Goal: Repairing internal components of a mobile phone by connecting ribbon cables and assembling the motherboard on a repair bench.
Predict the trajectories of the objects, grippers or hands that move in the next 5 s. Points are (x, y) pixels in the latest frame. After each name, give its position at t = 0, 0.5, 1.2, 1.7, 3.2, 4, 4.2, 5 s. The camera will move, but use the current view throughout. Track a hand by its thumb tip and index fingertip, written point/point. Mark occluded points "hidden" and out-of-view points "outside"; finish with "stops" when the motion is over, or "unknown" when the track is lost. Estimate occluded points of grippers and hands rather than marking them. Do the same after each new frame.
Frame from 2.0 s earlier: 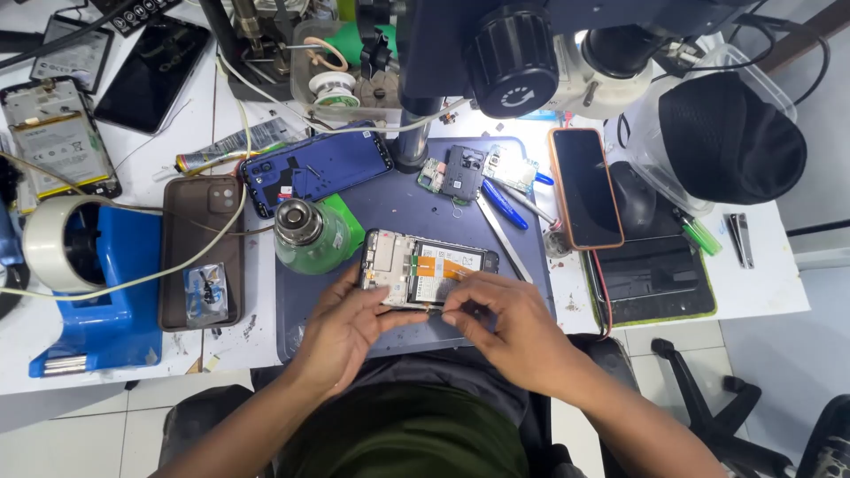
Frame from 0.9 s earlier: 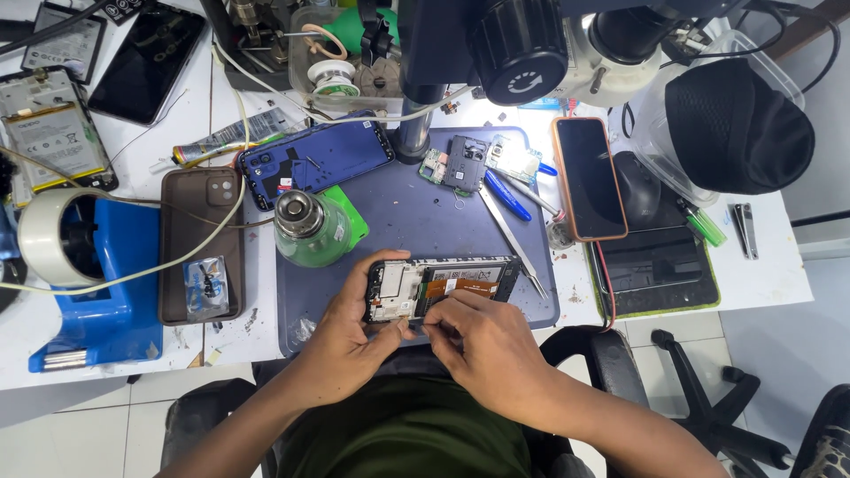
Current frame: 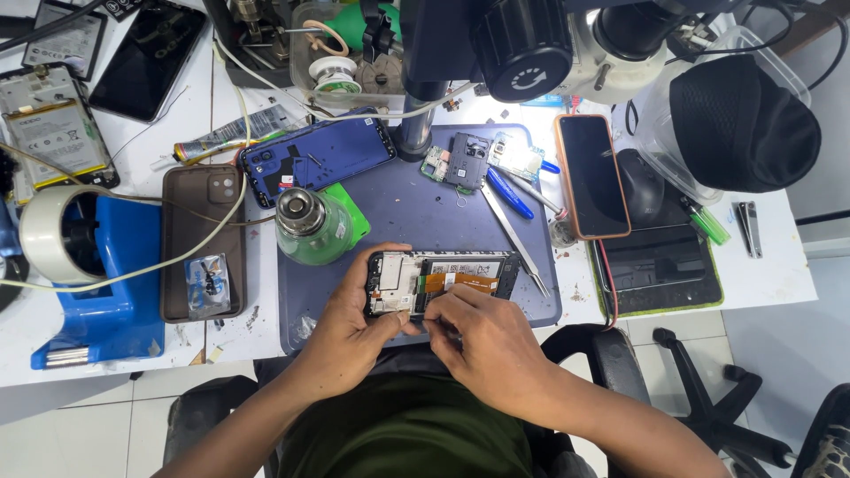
right hand: (435, 324)/(432, 326) (431, 325)/(429, 327) (431, 320)/(429, 318) (433, 321)/(432, 324) (421, 327)/(405, 309) (415, 326)/(407, 313) (413, 326)/(406, 313) (452, 327)/(461, 241)

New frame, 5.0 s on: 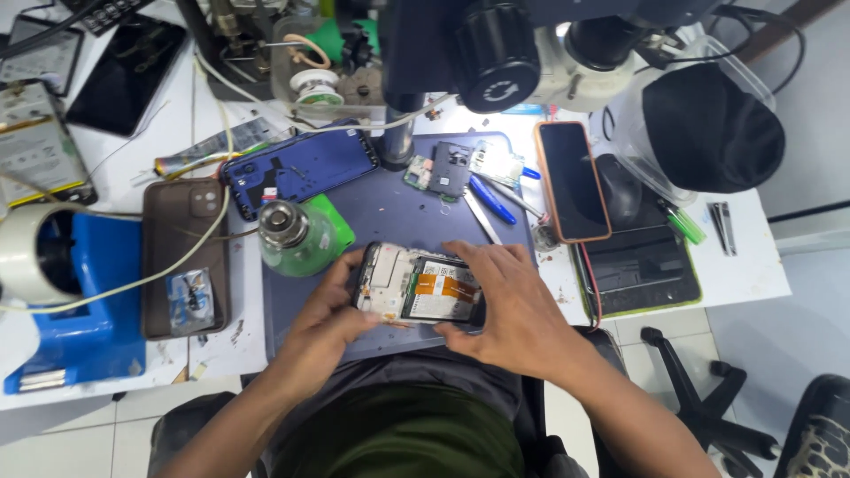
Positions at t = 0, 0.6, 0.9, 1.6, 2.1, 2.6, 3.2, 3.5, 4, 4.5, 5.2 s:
opened phone chassis with battery and orange ribbon cables: (421, 285) (412, 303) (411, 308) (415, 317) (416, 319) (417, 318) (418, 319) (419, 319) (419, 321) (420, 324) (411, 326)
blue phone motherboard with metal shields: (497, 163) (499, 158) (507, 155) (422, 264) (423, 267) (423, 272) (422, 272) (422, 274) (422, 275) (425, 279) (408, 273)
left hand: (376, 315)/(381, 255) (417, 305)/(412, 271) (419, 306)/(416, 262) (423, 310)/(427, 272) (424, 311)/(428, 277) (424, 313)/(428, 279) (426, 314)/(429, 279) (426, 314)/(428, 278) (402, 286)/(428, 285) (405, 287)/(417, 306) (403, 290)/(415, 279)
right hand: (439, 332)/(446, 247) (505, 181)/(518, 155) (532, 165)/(543, 164) (447, 267)/(449, 254) (447, 271)/(446, 254) (448, 265)/(445, 257) (444, 266)/(442, 256) (444, 268)/(442, 261) (444, 263)/(453, 262) (441, 268)/(459, 272) (430, 272)/(415, 245)

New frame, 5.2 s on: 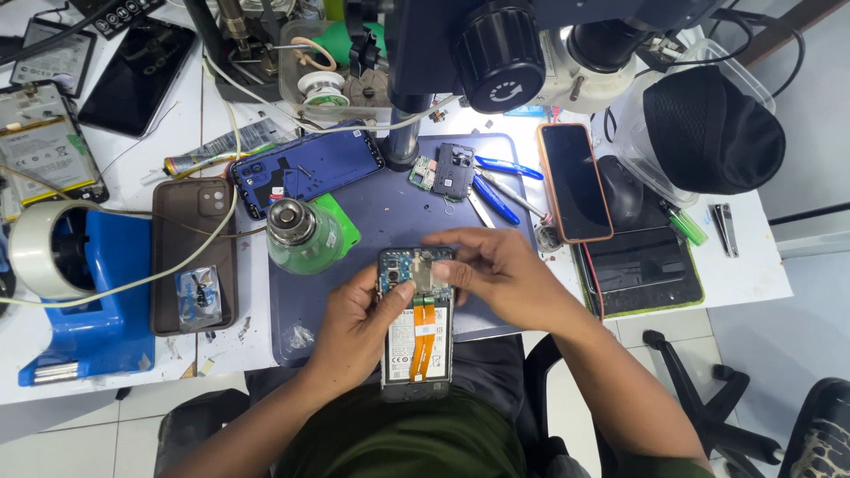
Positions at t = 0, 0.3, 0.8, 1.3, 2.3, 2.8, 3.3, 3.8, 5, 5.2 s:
left hand: (408, 289)/(419, 278) (407, 274)/(415, 283) (408, 270)/(416, 281) (421, 298)/(414, 267) (427, 304)/(413, 268) (427, 301)/(415, 268) stops
right hand: (434, 271)/(419, 244) (429, 281)/(419, 228) (434, 284)/(419, 229) (434, 284)/(418, 232) (438, 284)/(418, 230) (437, 283)/(419, 229) (438, 285)/(418, 230) (437, 283)/(420, 230) (432, 289)/(417, 233) (425, 286)/(416, 232)

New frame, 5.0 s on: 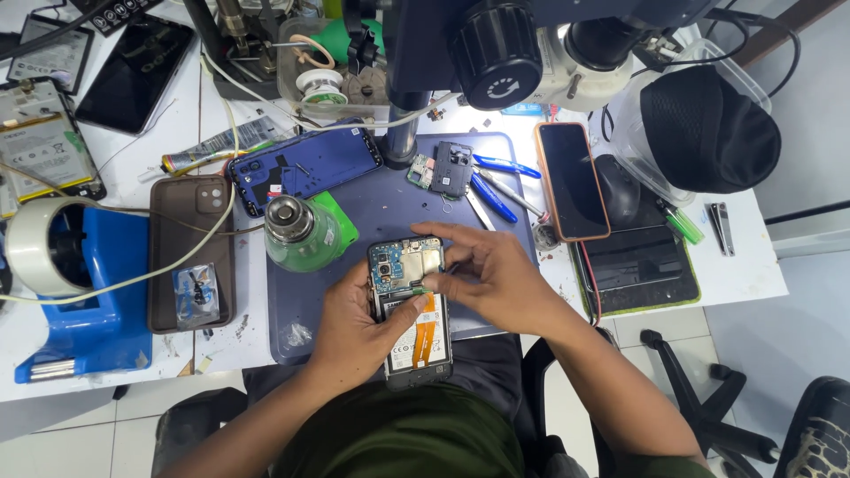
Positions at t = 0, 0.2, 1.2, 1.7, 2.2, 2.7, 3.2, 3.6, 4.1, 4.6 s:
opened phone chassis with battery and orange ribbon cables: (410, 312) (410, 311) (408, 308) (402, 289) (438, 271) (431, 283) (429, 285) (428, 286) (437, 287) (435, 289)
blue phone motherboard with metal shields: (404, 264) (404, 263) (398, 259) (377, 247) hidden hidden hidden hidden hidden hidden
left hand: (420, 298)/(411, 264) (420, 297)/(411, 265) (418, 292)/(407, 262) (406, 276)/(391, 250) (431, 312)/(431, 285) (415, 282)/(426, 281) (411, 283)/(419, 283) (405, 283)/(418, 281) (398, 284)/(416, 285) (394, 286)/(420, 283)
right hand: (430, 286)/(415, 231) (423, 283)/(415, 229) (434, 273)/(414, 221) (411, 305)/(428, 198) (479, 328)/(437, 265) (477, 321)/(436, 283) (454, 300)/(431, 267) (442, 294)/(425, 279) (444, 277)/(431, 281) (436, 281)/(439, 286)

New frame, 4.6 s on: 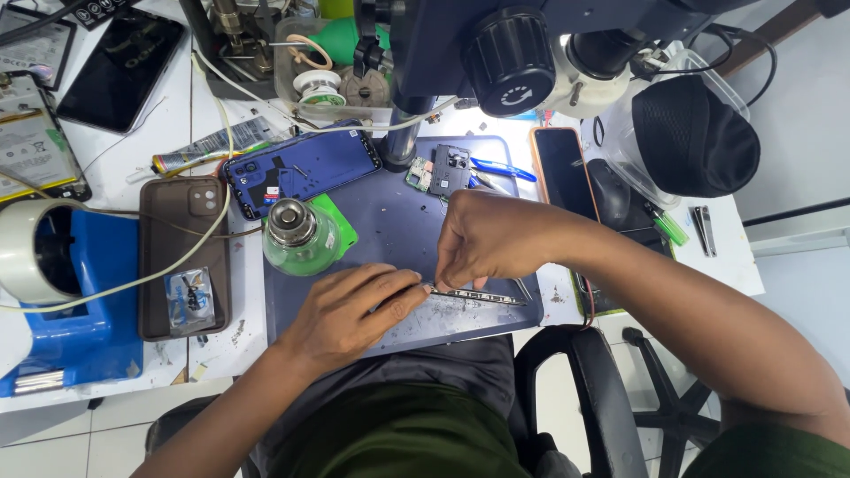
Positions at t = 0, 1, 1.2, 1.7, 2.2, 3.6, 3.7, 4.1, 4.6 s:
left hand: (404, 291)/(428, 288) (405, 291)/(429, 287) (405, 292)/(429, 288) (406, 290)/(428, 287) (404, 292)/(427, 287) (405, 288)/(429, 289) (404, 289)/(430, 291) (407, 290)/(429, 295) (418, 295)/(406, 288)

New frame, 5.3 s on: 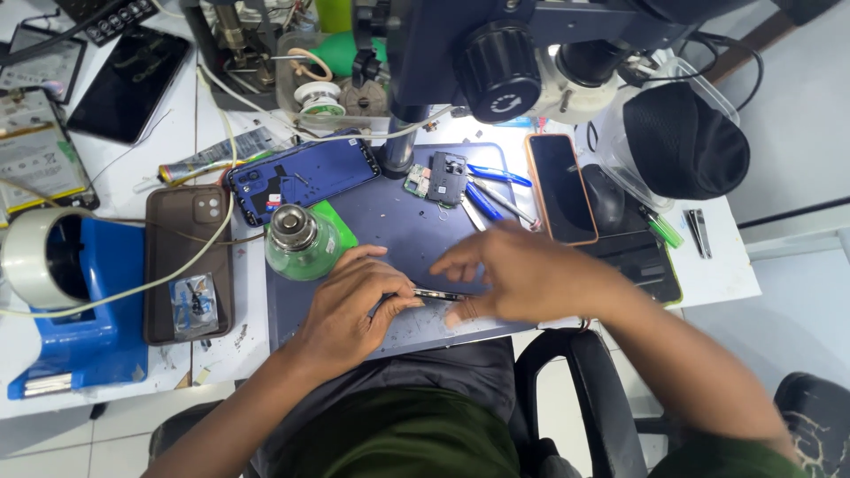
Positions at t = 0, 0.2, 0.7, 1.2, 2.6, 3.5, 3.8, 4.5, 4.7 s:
opened phone chassis with battery and orange ribbon cables: (438, 295) (434, 295) (434, 276) (431, 275) (430, 285) stops
blue phone motherboard with metal shields: hidden hidden (390, 275) (389, 275) (397, 293) (400, 292) stops
left hand: (415, 297)/(410, 296) (416, 297)/(413, 299) (411, 312)/(406, 287) (401, 308)/(398, 281) (419, 324)/(397, 264) (419, 323)/(398, 266) stops
right hand: (443, 319)/(439, 277) (453, 301)/(442, 294) (446, 293)/(442, 293) (437, 308)/(438, 286) (421, 256)/(414, 257) (421, 270)/(409, 265) stops

